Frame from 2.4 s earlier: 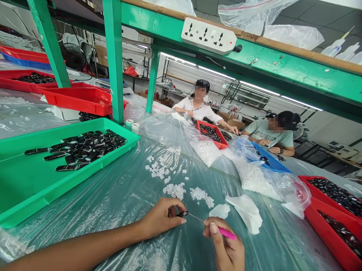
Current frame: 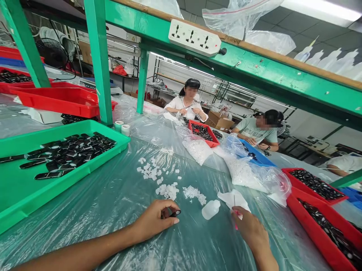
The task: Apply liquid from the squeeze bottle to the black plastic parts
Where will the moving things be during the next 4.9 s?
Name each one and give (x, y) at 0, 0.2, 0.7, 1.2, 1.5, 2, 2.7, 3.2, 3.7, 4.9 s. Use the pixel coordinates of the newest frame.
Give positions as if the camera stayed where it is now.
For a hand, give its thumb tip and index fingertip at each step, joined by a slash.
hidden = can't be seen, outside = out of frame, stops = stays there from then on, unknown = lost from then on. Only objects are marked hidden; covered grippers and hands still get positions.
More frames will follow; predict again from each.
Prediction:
pink-handled pick tool: (235, 217) (228, 215) (227, 214) stops
translucent squeeze bottle: (211, 209) (211, 209) (211, 206) (215, 199) (209, 203) (198, 211) (198, 212) (199, 212) (202, 208) (210, 211)
black plastic part: (174, 213) (174, 213) (174, 212) (175, 212) (175, 211) (175, 211) (174, 212) (174, 212) (174, 210) (176, 221)
left hand: (180, 219)/(180, 216) (180, 219)/(180, 215) (180, 220)/(181, 214) (180, 221)/(181, 214) (180, 220)/(181, 213) (180, 220)/(181, 212) (181, 219)/(180, 213) (180, 219)/(181, 211) (180, 217)/(182, 209) (182, 228)/(185, 226)
right hand: (235, 211)/(233, 209) (228, 210)/(227, 203) (209, 209)/(208, 202) (221, 199)/(213, 205) (216, 202)/(210, 206) (206, 204)/(197, 207) (202, 207)/(197, 206) (203, 208)/(197, 207) (210, 204)/(200, 201) (210, 206)/(216, 194)

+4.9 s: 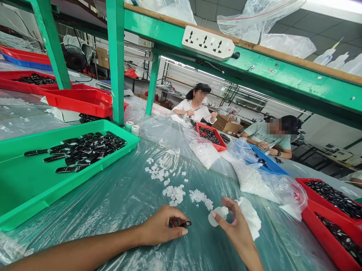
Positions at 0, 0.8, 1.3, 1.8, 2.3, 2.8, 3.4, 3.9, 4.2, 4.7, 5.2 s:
black plastic part: (183, 224) (185, 243) (185, 235) (185, 220) (185, 218) (179, 214) (178, 201) (179, 211) (181, 214) (185, 217) (186, 220)
left hand: (189, 231)/(192, 229) (184, 254)/(195, 250) (185, 242)/(192, 241) (190, 226)/(186, 233) (190, 223)/(182, 232) (187, 217)/(182, 227) (184, 204)/(182, 214) (187, 214)/(175, 223) (187, 219)/(180, 227) (189, 224)/(187, 232) (189, 228)/(190, 233)
right hand: (217, 211)/(224, 200) (187, 218)/(176, 208) (191, 212)/(186, 207) (196, 216)/(194, 211) (192, 220)/(189, 211) (190, 221)/(187, 208) (192, 215)/(193, 203) (195, 215)/(192, 212) (192, 217)/(194, 218) (195, 218)/(195, 212) (194, 219)/(193, 215)

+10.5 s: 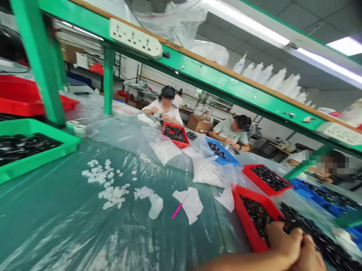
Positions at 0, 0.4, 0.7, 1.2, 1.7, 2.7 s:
handful of black plastic parts: (292, 227) (261, 186) (128, 160) (41, 179) (25, 210) (36, 208)
left hand: (300, 224)/(308, 225) (263, 184)/(270, 189) (124, 161)/(134, 160) (35, 178)/(51, 178) (39, 174)/(44, 165) (69, 185)/(77, 179)

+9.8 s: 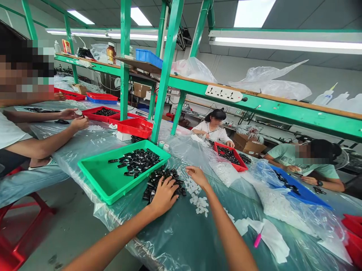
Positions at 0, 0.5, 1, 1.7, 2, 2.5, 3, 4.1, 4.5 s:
translucent squeeze bottle: (242, 227) (242, 227) (242, 227) (242, 227) (242, 227) (239, 216) stops
cluster of small white plastic pieces: (192, 187) (190, 186) (198, 190) stops
left hand: (178, 194)/(180, 186) (184, 191)/(183, 189) (193, 189)/(191, 182) (202, 179)/(201, 176) unknown
right hand: (185, 170)/(185, 168) (187, 175)/(189, 172) (200, 178)/(202, 175) (220, 188)/(220, 187) (247, 226)/(253, 213) (237, 219)/(240, 217) (252, 221)/(257, 212) (255, 226)/(255, 220) (245, 225)/(250, 217)

